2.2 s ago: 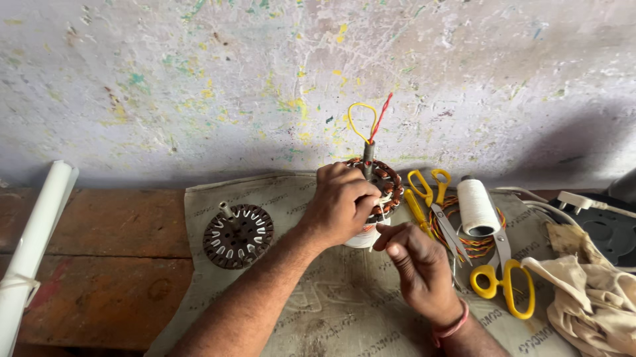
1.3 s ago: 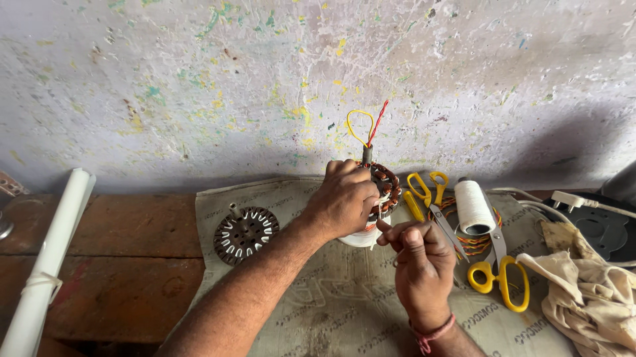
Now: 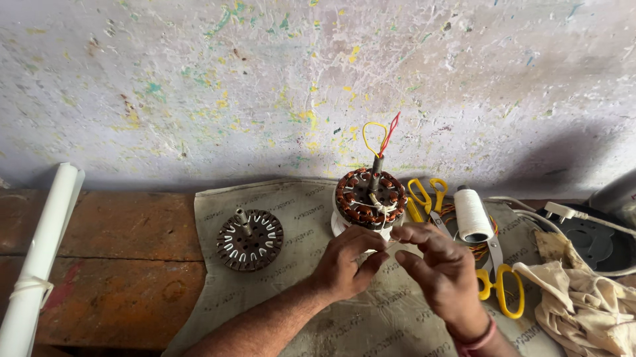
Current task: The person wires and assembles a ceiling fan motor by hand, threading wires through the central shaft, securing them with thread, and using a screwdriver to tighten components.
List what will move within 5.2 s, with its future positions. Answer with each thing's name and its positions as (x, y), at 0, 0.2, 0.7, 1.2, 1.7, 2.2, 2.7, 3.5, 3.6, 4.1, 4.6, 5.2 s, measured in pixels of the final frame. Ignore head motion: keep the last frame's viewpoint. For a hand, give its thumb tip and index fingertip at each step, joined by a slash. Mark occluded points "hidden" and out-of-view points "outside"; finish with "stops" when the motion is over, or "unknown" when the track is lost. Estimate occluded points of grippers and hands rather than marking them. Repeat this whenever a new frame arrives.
length of white binding thread: (384, 224) (381, 225) (380, 222) (373, 214) (378, 195) (381, 198) (382, 198) (384, 199) (385, 200) (385, 199) (380, 204) (385, 205)
left hand: (383, 257)/(382, 249) (381, 256)/(378, 251) (369, 256)/(368, 260) (361, 197)/(359, 193) (359, 197)/(356, 195) (358, 202)/(367, 182) (361, 202)/(373, 171) (366, 202)/(371, 167) (367, 202)/(370, 167) (359, 199)/(367, 176) (364, 194)/(367, 185) (377, 206)/(379, 195)
right hand: (400, 257)/(399, 236) (430, 236)/(424, 213) (375, 243)/(374, 227) (390, 227)/(389, 217) (399, 189)/(397, 184) (398, 198)/(405, 190) (402, 199)/(410, 190) (405, 198)/(411, 189) (405, 198)/(411, 190) (404, 200)/(409, 191) (408, 207)/(409, 204) (388, 210)/(393, 205)

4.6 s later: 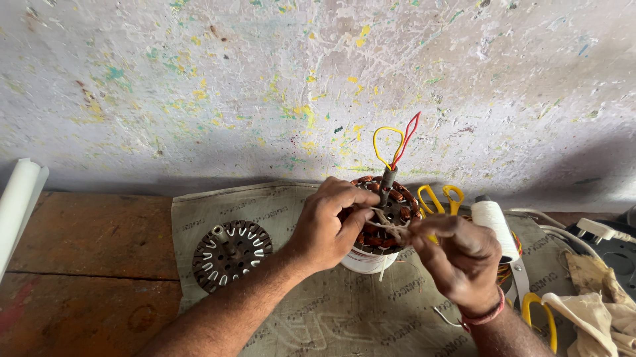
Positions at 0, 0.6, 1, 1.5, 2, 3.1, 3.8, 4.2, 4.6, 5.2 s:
length of white binding thread: (388, 227) (395, 232) (397, 234) (373, 215) (371, 218) (367, 221) (377, 230) (386, 240) stops
left hand: (368, 213)/(373, 202) (385, 232)/(388, 219) (389, 240)/(385, 233) (361, 211)/(357, 210) (357, 212)/(351, 211) (353, 194)/(357, 197) (364, 214)/(362, 215) (369, 235)/(365, 234) (368, 235)/(365, 233) (371, 231)/(368, 230)
right hand: (424, 233)/(424, 229) (398, 239)/(405, 233) (407, 235)/(412, 234) (408, 227)/(415, 205) (391, 234)/(395, 212) (409, 220)/(415, 206) (397, 235)/(398, 227) (406, 255)/(403, 249) stops

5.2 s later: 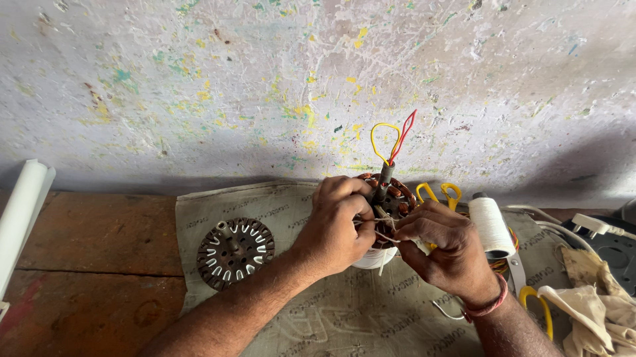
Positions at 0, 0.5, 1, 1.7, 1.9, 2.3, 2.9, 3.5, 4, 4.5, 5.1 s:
length of white binding thread: (386, 233) (385, 232) (387, 231) (386, 232) (387, 231) (387, 230) (389, 231) (387, 227) (379, 224) (375, 210) (374, 211)
left hand: (368, 224)/(365, 222) (371, 223)/(372, 221) (375, 226)/(371, 223) (372, 223)/(367, 217) (373, 225)/(370, 223) (378, 215)/(375, 214) (361, 240)/(374, 231) (365, 242)/(378, 227) (385, 233)/(384, 211) (377, 209)/(375, 205) (377, 210)/(375, 208)
right hand: (401, 245)/(399, 239) (400, 244)/(397, 236) (397, 248)/(395, 240) (396, 250)/(398, 241) (396, 250)/(397, 241) (397, 250)/(398, 240) (401, 249)/(400, 240) (399, 245)/(399, 236) (382, 232)/(384, 221) (407, 214)/(400, 203) (394, 217)/(378, 205)

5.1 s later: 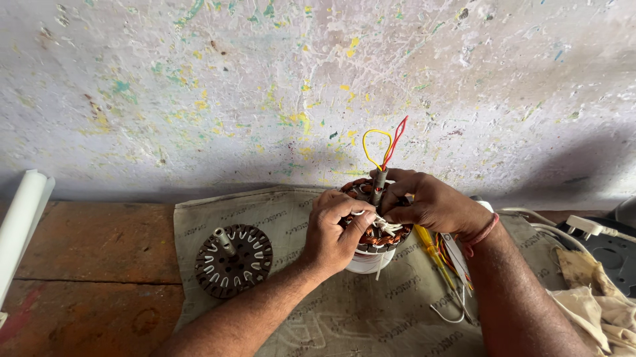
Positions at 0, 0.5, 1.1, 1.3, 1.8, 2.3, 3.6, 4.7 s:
length of white binding thread: (370, 215) (377, 215) (395, 212) (394, 218) (398, 204) (408, 201) (394, 214) (395, 218)
left hand: (373, 215)/(371, 212) (371, 214)/(370, 210) (380, 214)/(374, 213) (372, 210)/(363, 213) (364, 219)/(361, 219) (372, 225)/(373, 218) (354, 223)/(375, 212) (365, 224)/(381, 222)
right hand: (389, 221)/(374, 210) (394, 219)/(393, 215) (422, 195)/(423, 197) (408, 201)/(411, 203) (435, 172)/(439, 166) (454, 164)/(461, 158) (426, 220)/(418, 210) (409, 182)/(413, 205)

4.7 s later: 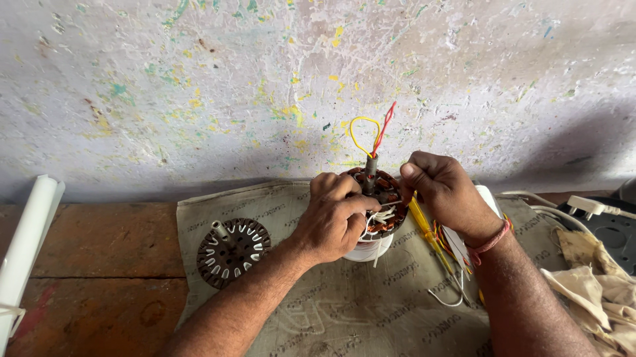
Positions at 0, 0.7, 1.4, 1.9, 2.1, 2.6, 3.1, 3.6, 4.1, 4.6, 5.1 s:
length of white binding thread: (391, 204) (383, 207) (383, 222) (388, 225) (386, 227) (381, 225) (386, 228) (387, 240) (389, 236) (391, 234) (379, 214)
left hand: (361, 211)/(376, 209) (366, 212)/(376, 204) (371, 213)/(376, 204) (378, 217)/(377, 210) (378, 217)/(378, 212) (366, 220)/(359, 210) (376, 218)/(374, 214) (382, 238)/(396, 205) (386, 242)/(396, 205) (386, 250)/(390, 205) (365, 219)/(369, 222)
right hand: (402, 168)/(407, 191) (423, 165)/(410, 189) (399, 231)/(390, 243) (435, 226)/(417, 238) (431, 227)/(420, 243) (410, 241)/(398, 253) (420, 238)/(403, 244) (428, 236)/(408, 243) (428, 235)/(409, 243) (431, 238)/(412, 244) (411, 226)/(405, 228)

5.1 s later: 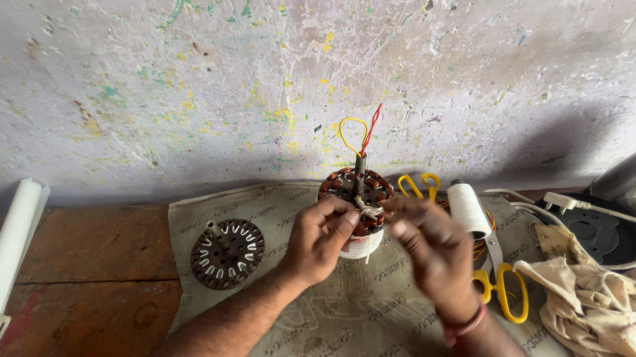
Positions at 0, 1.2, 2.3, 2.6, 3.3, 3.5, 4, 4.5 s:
length of white binding thread: (369, 212) (366, 236) (360, 223) (360, 223) (362, 227) (364, 227) (365, 223) (351, 218)
left hand: (355, 218)/(359, 220) (379, 278)/(379, 263) (373, 265)/(364, 265) (375, 267)/(368, 264) (377, 270)/(369, 270) (379, 272)/(372, 268) (372, 252)/(369, 249) (334, 198)/(331, 197)
right hand: (400, 222)/(394, 224) (399, 274)/(416, 268) (404, 194)/(387, 174) (403, 201)/(389, 196) (412, 197)/(410, 191) (399, 198)/(401, 195) (377, 233)/(378, 209) (369, 228)/(367, 222)

